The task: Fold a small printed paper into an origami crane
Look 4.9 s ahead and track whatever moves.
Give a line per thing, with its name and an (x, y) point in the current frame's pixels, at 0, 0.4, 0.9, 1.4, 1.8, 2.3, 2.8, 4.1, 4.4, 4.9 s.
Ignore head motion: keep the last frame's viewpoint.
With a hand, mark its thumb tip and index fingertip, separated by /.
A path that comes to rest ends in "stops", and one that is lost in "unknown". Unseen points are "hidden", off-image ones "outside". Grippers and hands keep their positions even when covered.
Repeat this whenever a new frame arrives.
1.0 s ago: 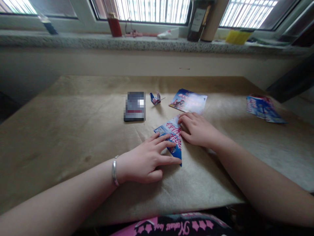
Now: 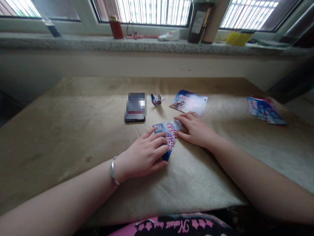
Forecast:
printed paper with diagonal creases: (168, 136) (166, 136) (163, 131) (163, 129) (163, 127) (162, 133) (160, 130) (161, 131) (160, 130) (160, 128)
left hand: (168, 164)/(169, 152) (160, 150)/(162, 134) (157, 143)/(158, 126) (154, 141)/(155, 114) (147, 135)/(157, 135) (158, 149)/(164, 142) (156, 146)/(159, 146) (154, 136)/(154, 137) (162, 159)/(159, 147) (157, 139)/(157, 139)
right hand: (176, 132)/(175, 120) (175, 136)/(174, 121) (176, 131)/(174, 121) (179, 126)/(175, 122) (179, 134)/(178, 135) (177, 143)/(176, 144) (174, 141)/(170, 143) (177, 141)/(175, 142) stops

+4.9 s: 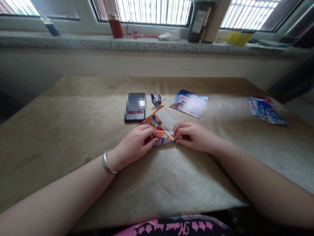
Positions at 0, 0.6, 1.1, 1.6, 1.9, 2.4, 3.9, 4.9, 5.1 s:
left hand: (158, 140)/(158, 140) (156, 137)/(154, 137) (155, 133)/(153, 134) (155, 132)/(152, 133) (155, 132)/(154, 131) (154, 136)/(153, 137) (160, 150)/(161, 136) (162, 151)/(167, 138) (162, 151)/(167, 138)
right hand: (177, 141)/(176, 143) (178, 138)/(171, 136) (176, 137)/(170, 136) (175, 136)/(169, 135) (175, 136)/(168, 135) (174, 136)/(167, 135) (182, 135)/(178, 139) (174, 140)/(167, 140) (174, 140)/(169, 141)

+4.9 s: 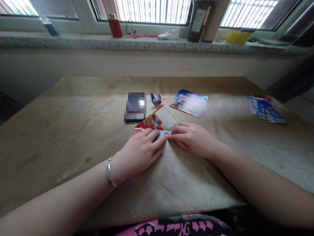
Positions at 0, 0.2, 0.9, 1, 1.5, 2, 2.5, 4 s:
right hand: (175, 139)/(168, 139) (175, 139)/(170, 141) (174, 140)/(169, 141) (174, 140)/(169, 141) (178, 138)/(175, 140) (185, 135)/(181, 139) (190, 134)/(186, 138) (176, 140)/(169, 140)

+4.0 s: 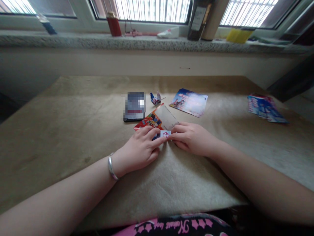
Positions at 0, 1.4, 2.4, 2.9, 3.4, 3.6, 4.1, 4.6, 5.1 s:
printed paper with diagonal creases: (159, 125) (160, 127) (161, 129) (161, 129) (160, 129) (160, 128) (160, 128) (169, 131) (170, 136)
left hand: (159, 148)/(169, 138) (145, 147)/(159, 145) (141, 146)/(151, 151) (142, 146)/(147, 154) (146, 144)/(150, 149) (149, 145)/(154, 146) (152, 146)/(159, 143) (152, 152)/(165, 147) (154, 153)/(167, 150)
right hand: (175, 140)/(169, 140) (177, 140)/(170, 141) (180, 141)/(172, 143) (181, 141)/(173, 143) (186, 138)/(179, 142) (190, 136)/(182, 140) (197, 130)/(191, 135) (181, 129)/(175, 116) (182, 126)/(177, 122)

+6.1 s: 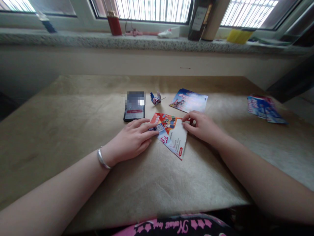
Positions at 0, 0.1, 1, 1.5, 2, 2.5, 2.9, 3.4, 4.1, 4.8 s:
printed paper with diagonal creases: (170, 132) (169, 131) (168, 123) (169, 124) (174, 125) (177, 124) stops
left hand: (151, 140)/(159, 134) (151, 140)/(159, 133) (155, 145)/(161, 139) (155, 145)/(159, 139) (155, 148)/(164, 137) (156, 155)/(168, 137) (158, 155)/(168, 137) (160, 152)/(166, 137) (160, 155)/(166, 139) (160, 159)/(167, 139)
right hand: (184, 125)/(183, 123) (183, 125)/(182, 125) (179, 133)/(174, 126) (183, 133)/(182, 134) (186, 139)/(187, 142) (184, 127)/(184, 130) (179, 126)/(183, 128) (179, 124)/(182, 126) (181, 122)/(183, 121) (168, 136)/(168, 136)

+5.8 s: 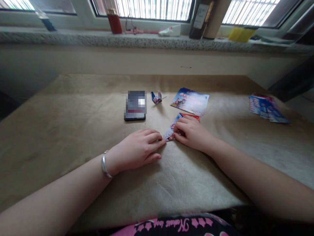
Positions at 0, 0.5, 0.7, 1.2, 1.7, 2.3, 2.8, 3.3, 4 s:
left hand: (161, 156)/(168, 143) (162, 155)/(166, 142) (161, 155)/(166, 142) (161, 154)/(166, 143) (161, 152)/(166, 145) (158, 149)/(163, 149) (161, 149)/(167, 143) (162, 149)/(167, 142) (155, 146)/(164, 145)

